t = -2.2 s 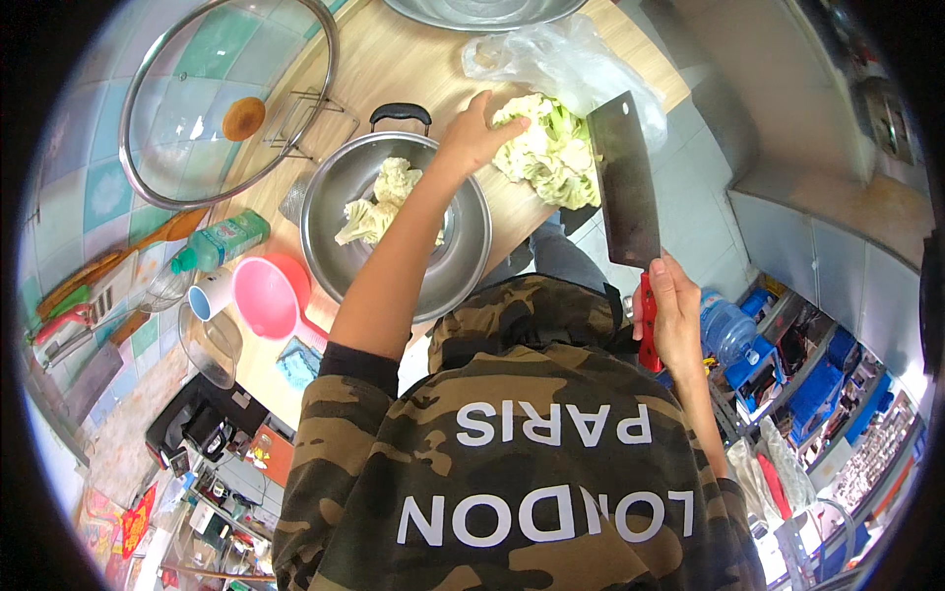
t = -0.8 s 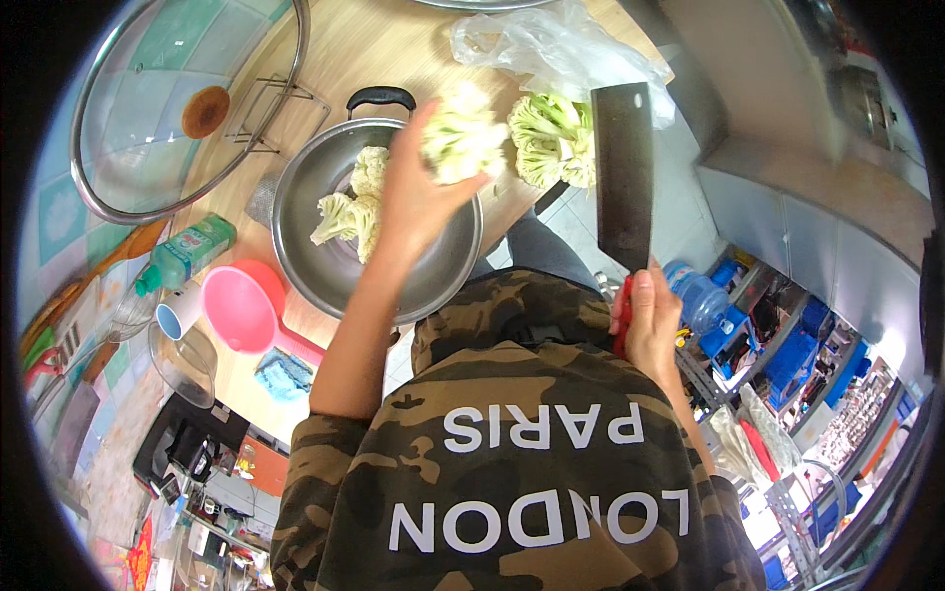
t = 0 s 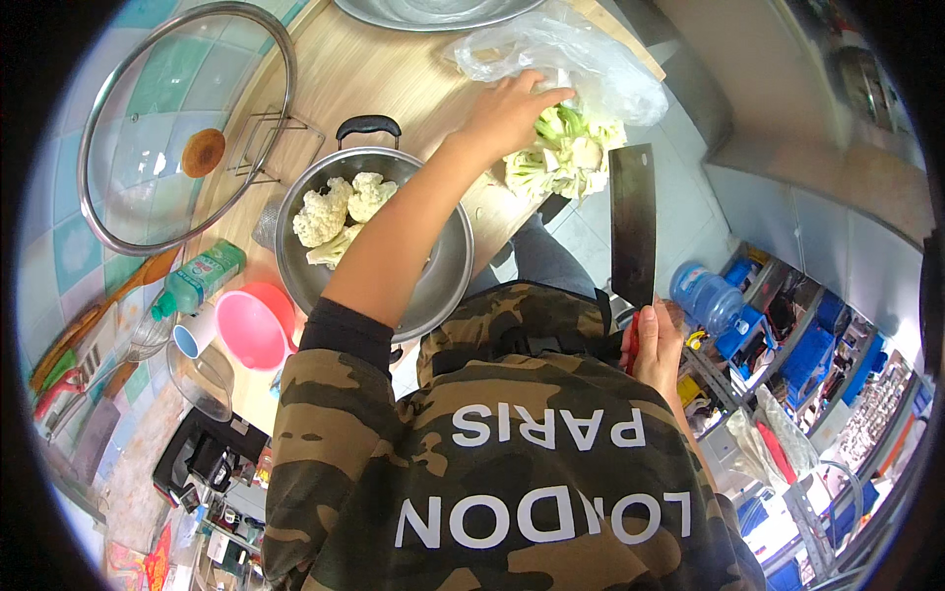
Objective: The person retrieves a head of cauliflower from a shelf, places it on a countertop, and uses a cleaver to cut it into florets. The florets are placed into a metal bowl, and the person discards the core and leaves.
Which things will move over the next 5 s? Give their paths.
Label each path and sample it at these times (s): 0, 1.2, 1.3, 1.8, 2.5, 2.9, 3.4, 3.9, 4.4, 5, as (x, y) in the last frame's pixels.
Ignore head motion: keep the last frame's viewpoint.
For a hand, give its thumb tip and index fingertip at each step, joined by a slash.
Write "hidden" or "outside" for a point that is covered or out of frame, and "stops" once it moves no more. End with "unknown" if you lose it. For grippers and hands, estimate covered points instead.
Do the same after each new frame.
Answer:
cleaver with red handle: (633, 236) (522, 179) (515, 185) (506, 185) (522, 180) (569, 185) (576, 183) (618, 200) (599, 214) (549, 196)
cauliflower head with leafy core: (564, 151) (506, 135) (513, 138) (519, 139) (520, 140) (507, 144) (507, 144) (507, 144) (509, 131) (498, 136)
cauliflower floret: hidden hidden hidden hidden (477, 135) (371, 177) (363, 199) stops
small cauliflower floret: hidden hidden hidden hidden hidden (442, 153) (445, 128) (393, 187) (444, 234) hidden
left hand: (530, 119)/(572, 92) (462, 132)/(472, 101) (460, 144)/(474, 106) (467, 149)/(482, 115) (471, 139)/(481, 111) (351, 187)/(364, 146) (427, 152)/(439, 144) (381, 186)/(391, 163) (475, 85)/(518, 74) (476, 151)/(461, 131)
right hand: (649, 307)/(637, 282) (557, 255)/(553, 227) (546, 258)/(546, 233) (524, 255)/(537, 233) (544, 262)/(552, 233) (598, 273)/(587, 246) (617, 263)/(600, 240) (647, 278)/(628, 256) (630, 295)/(621, 260) (593, 278)/(579, 246)

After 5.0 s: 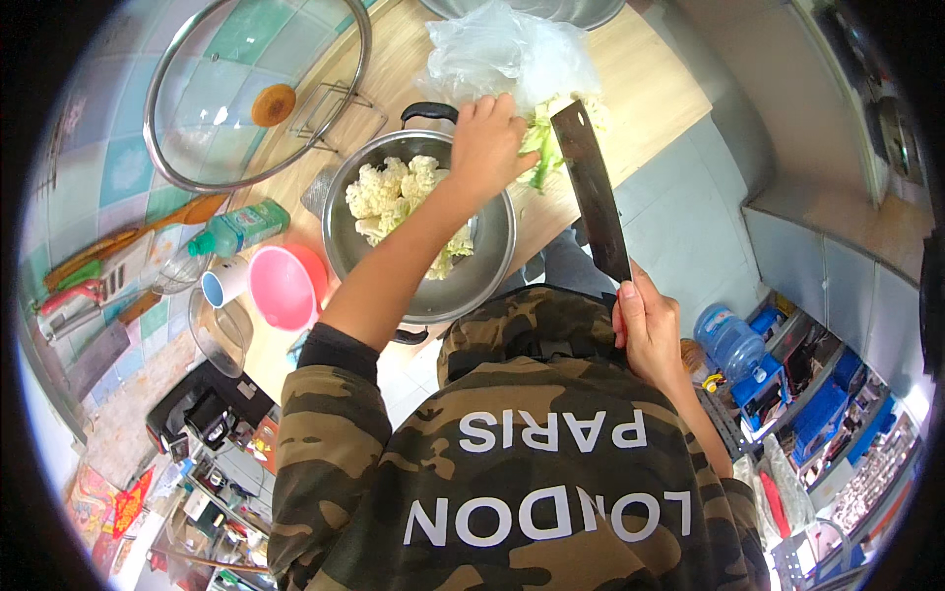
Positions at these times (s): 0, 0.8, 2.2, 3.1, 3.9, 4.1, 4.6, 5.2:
cleaver with red handle: (594, 199) (577, 192) (556, 165) (566, 189) (600, 169) (596, 166) (582, 139) (666, 180)
cauliflower head with leafy core: (552, 142) (559, 142) (556, 140) (556, 140) (587, 135) (588, 132) stops
round cauliflower floret: hidden (515, 134) (506, 129) (402, 167) stops
cauliflower floret: hidden hidden hidden hidden (552, 128) (552, 126) (528, 116) hidden
left hand: (529, 153)/(518, 132) (546, 175)/(520, 139) (537, 190)/(518, 143) (492, 148)/(500, 127) (556, 150)/(538, 108) (555, 149)/(538, 109) (536, 143)/(525, 100) (545, 161)/(564, 132)
right hand: (626, 282)/(616, 252) (615, 260)/(613, 236) (588, 227)/(591, 203) (606, 253)/(602, 233) (627, 237)/(628, 221) (623, 231)/(624, 216) (610, 189)/(608, 196) (689, 251)/(669, 253)

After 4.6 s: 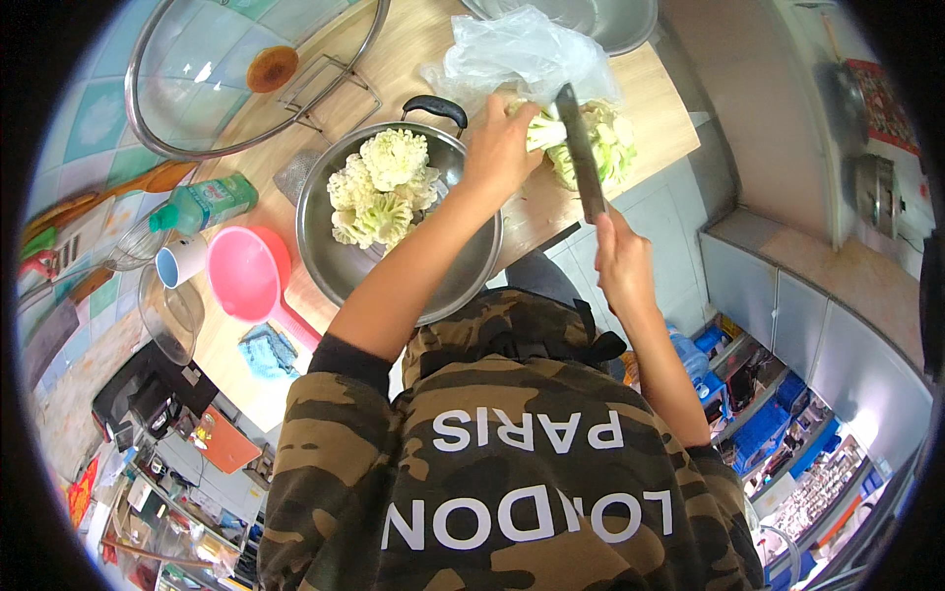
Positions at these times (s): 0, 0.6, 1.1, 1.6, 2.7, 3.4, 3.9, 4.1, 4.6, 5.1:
cleaver with red handle: (582, 160) (657, 212) (679, 236) (733, 167) (436, 234) (305, 167) (640, 80) (669, 78) (462, 217) (446, 234)
cauliflower head with leafy core: (594, 145) (594, 145) (598, 147) (573, 192) (338, 302) (394, 259) (314, 296) (320, 297) (327, 291) (339, 278)
cauliflower floret: (532, 127) hidden hidden hidden hidden hidden (428, 217) stops
left hand: (533, 155)/(531, 111) (546, 177)/(570, 151) (595, 137)/(596, 103) (525, 243)/(490, 154) (353, 352)/(338, 340) (402, 328)/(408, 305) (305, 372)/(267, 351) (309, 371)/(273, 350) (360, 341)/(344, 330) (394, 315)/(380, 300)
right hand: (604, 213)/(596, 217) (671, 282)/(648, 279) (688, 294)/(661, 303) (754, 260)/(715, 257) (474, 303)/(423, 253) (475, 225)/(424, 175) (651, 138)/(658, 102) (664, 131)/(674, 98) (607, 287)/(588, 269) (581, 306)/(552, 262)

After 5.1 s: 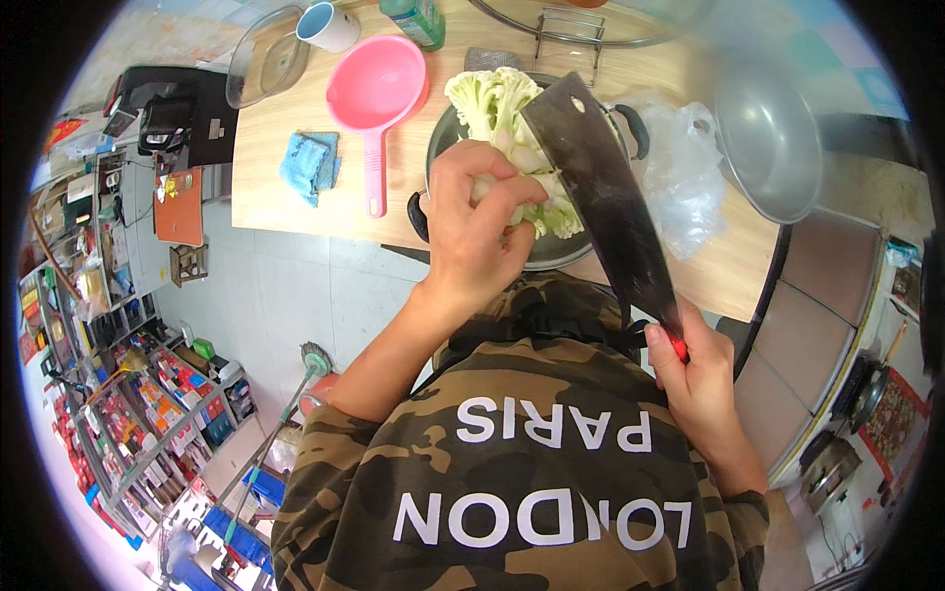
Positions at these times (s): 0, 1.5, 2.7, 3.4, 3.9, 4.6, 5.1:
cleaver with red handle: (605, 204) (714, 196) (604, 169) (581, 90) (508, 67) (580, 184) (579, 177)
cauliflower head with leafy core: (509, 151) (469, 111) (464, 163) (476, 167) (466, 168) (446, 163) (465, 155)
left hand: (510, 217)/(535, 194) (419, 120)/(430, 80) (437, 185)/(415, 148) (457, 189)/(433, 152) (489, 210)/(482, 138) (446, 193)/(427, 189) (471, 185)/(451, 182)
right hand: (649, 333)/(653, 289) (738, 296)/(722, 267) (630, 306)/(631, 277) (555, 208)/(585, 128) (519, 166)/(531, 90) (650, 309)/(620, 290) (642, 293)/(617, 292)

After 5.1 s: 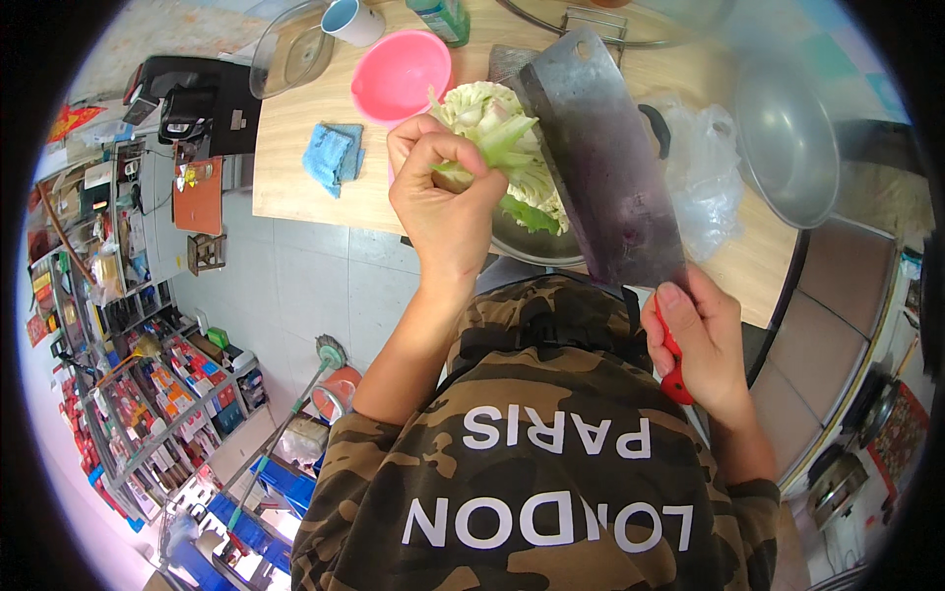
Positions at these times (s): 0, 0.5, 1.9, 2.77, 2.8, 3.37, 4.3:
cleaver with red handle: (602, 170) (588, 123) (580, 133) (563, 114) (563, 115) (592, 128) (565, 145)
cauliflower head with leafy core: (492, 145) (517, 154) (486, 138) (504, 140) (505, 140) (482, 143) (488, 132)
left hand: (497, 175)/(477, 170) (521, 192)/(498, 187) (474, 171)/(431, 163) (505, 159)/(458, 154) (505, 157)/(459, 153) (460, 156)/(436, 111) (484, 153)/(437, 156)
right hand: (663, 285)/(638, 285) (623, 210)/(607, 225) (625, 235)/(615, 253) (584, 208)/(572, 212) (580, 205)/(569, 205) (622, 247)/(606, 243) (593, 274)/(591, 229)

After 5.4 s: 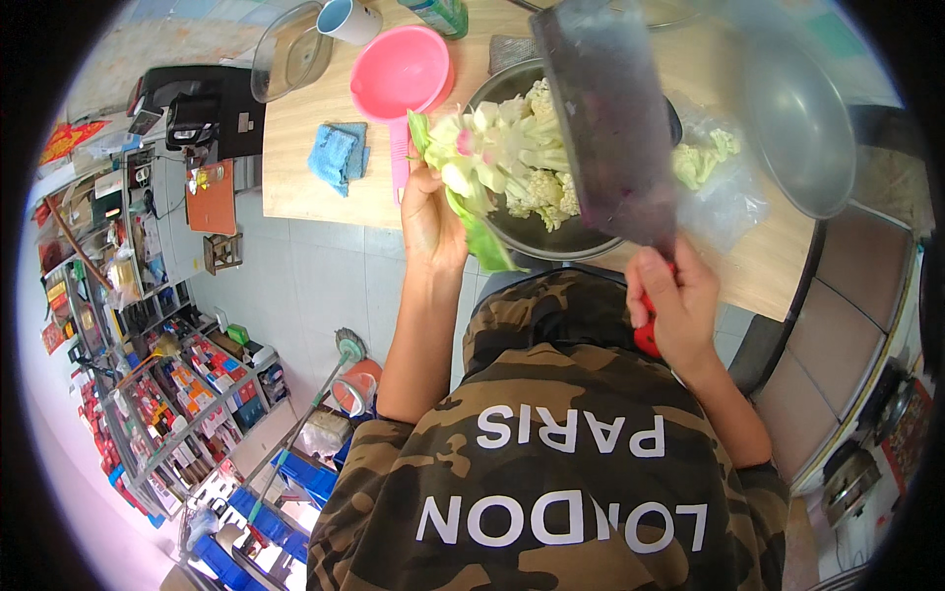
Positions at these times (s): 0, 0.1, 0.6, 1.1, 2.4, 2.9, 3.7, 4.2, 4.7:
cleaver with red handle: (611, 130) (582, 140) (528, 164) (546, 173) (748, 228) stops
cauliflower head with leafy core: (480, 151) (469, 146) (482, 159) (480, 174) (434, 267) (505, 342) (472, 396) (459, 402) (448, 397)
left hand: (441, 171)/(428, 115) (431, 162)/(430, 113) (443, 170)/(462, 145) (429, 183)/(452, 155) (395, 287)/(413, 243) (486, 369)/(484, 321) (456, 416)/(457, 378) (443, 421)/(446, 386) (433, 417)/(436, 379)
right hand: (646, 249)/(627, 244) (622, 262)/(607, 249) (588, 272)/(587, 221) (587, 255)/(583, 221) (755, 274)/(755, 250) (704, 275)/(720, 244) (626, 253)/(629, 237) (629, 242)/(639, 238) (650, 281)/(657, 307)

